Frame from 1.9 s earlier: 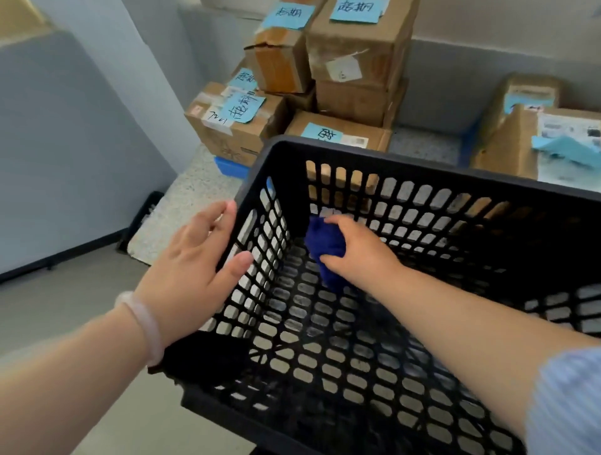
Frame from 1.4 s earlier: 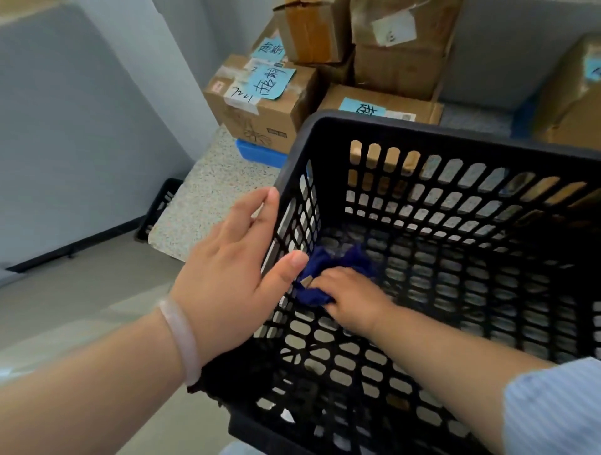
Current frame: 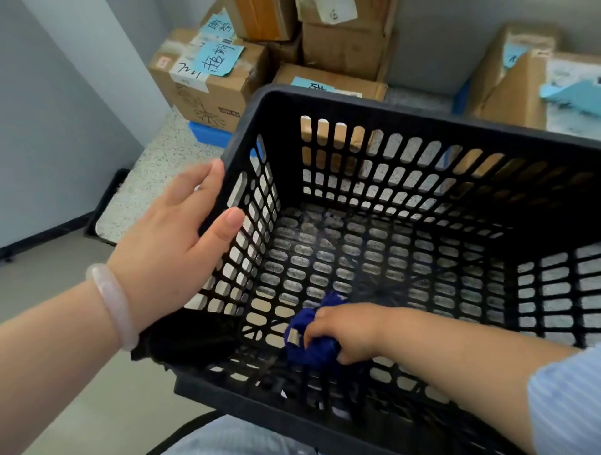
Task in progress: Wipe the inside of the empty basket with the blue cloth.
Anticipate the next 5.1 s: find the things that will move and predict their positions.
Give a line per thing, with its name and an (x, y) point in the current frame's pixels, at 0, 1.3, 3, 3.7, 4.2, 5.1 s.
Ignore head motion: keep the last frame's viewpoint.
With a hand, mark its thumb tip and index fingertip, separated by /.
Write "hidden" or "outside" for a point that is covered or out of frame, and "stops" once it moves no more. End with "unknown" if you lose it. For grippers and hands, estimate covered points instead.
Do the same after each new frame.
black plastic basket: (385, 277) (394, 280) (393, 284) (398, 291) (391, 288) (411, 306)
blue cloth: (315, 340) (371, 345) (459, 274) (491, 385) (469, 280) (369, 174)
left hand: (237, 207)/(219, 156) (239, 209)/(221, 155) (228, 217)/(218, 176) (237, 211)/(226, 159) (227, 211)/(216, 169) (280, 192)/(256, 111)
right hand: (335, 349)/(303, 340) (396, 355)/(369, 344) (478, 292)/(466, 264) (513, 372)/(478, 342) (478, 315)/(480, 277) (373, 151)/(389, 102)

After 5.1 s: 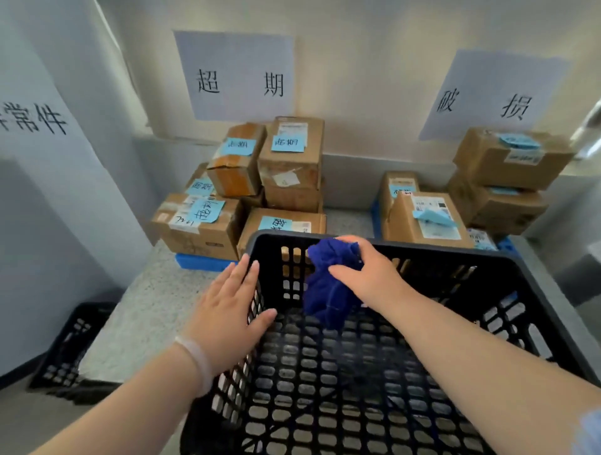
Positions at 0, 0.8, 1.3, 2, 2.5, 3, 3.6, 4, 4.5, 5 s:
black plastic basket: (376, 361) (374, 340) (397, 354) (381, 368) (374, 378) (377, 394) (383, 396) (382, 403) (386, 400) outside
blue cloth: (330, 280) (342, 261) (480, 278) (533, 327) outside outside outside outside outside outside
left hand: (277, 300)/(254, 251) (276, 309)/(251, 257) (282, 307)/(253, 258) (273, 310)/(248, 263) (272, 302)/(251, 263) (262, 321)/(255, 278) (252, 325)/(247, 290) (252, 325)/(248, 290) (253, 328)/(254, 293) outside/(280, 422)
right hand: (329, 266)/(331, 239) (359, 253)/(341, 221) (490, 256)/(482, 248) (566, 342)/(542, 314) outside outside outside outside outside outside

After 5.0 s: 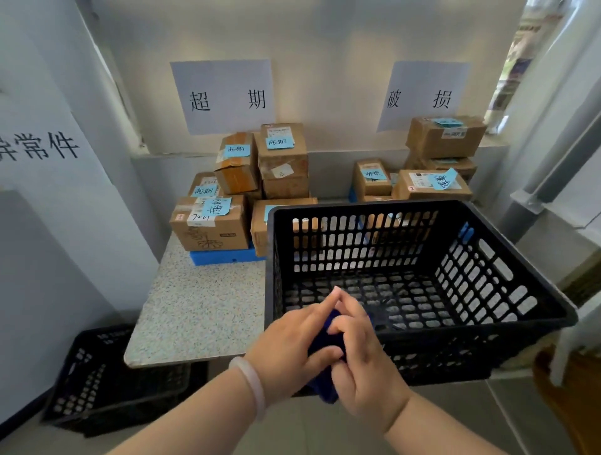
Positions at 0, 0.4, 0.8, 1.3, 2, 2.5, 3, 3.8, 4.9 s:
black plastic basket: (399, 291) (404, 290) (401, 286) (394, 279) (385, 274) (384, 274) (390, 274) stops
blue cloth: (327, 356) (331, 347) (289, 337) (279, 332) (276, 290) (278, 256) (285, 210) (541, 243) (510, 273)
left hand: (342, 350)/(340, 288) (297, 353)/(318, 336) (279, 321)/(270, 297) (285, 258)/(270, 223) (285, 262)/(270, 220) (281, 214)/(286, 192) (282, 164)/(280, 147) outside (476, 204)/(442, 189)
right hand: (333, 351)/(327, 330) (379, 309)/(376, 309) (379, 308)/(372, 315) (380, 318)/(370, 329) (373, 323)/(363, 329) (366, 317)/(361, 329) (360, 301)/(348, 283) outside (516, 239)/(510, 223)

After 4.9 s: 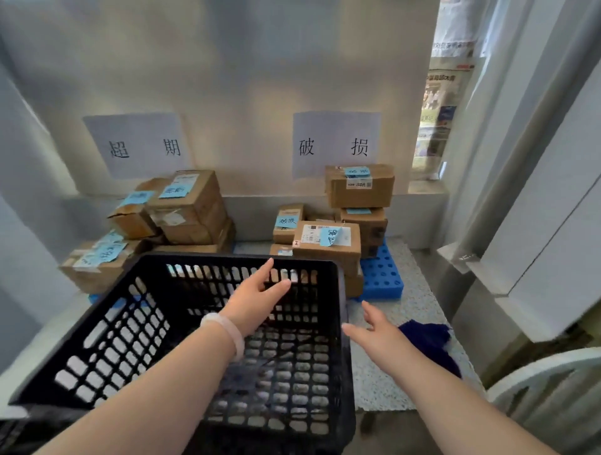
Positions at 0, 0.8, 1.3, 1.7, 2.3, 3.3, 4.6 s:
black plastic basket: (207, 352) (199, 369) (97, 430) outside outside outside (6, 371)
left hand: (289, 277)/(273, 255) (92, 318)/(89, 298) outside outside outside outside outside
right hand: (339, 319)/(360, 296) (305, 346)/(336, 318) (225, 401)/(253, 358) outside/(124, 419) outside outside (56, 352)/(70, 346)

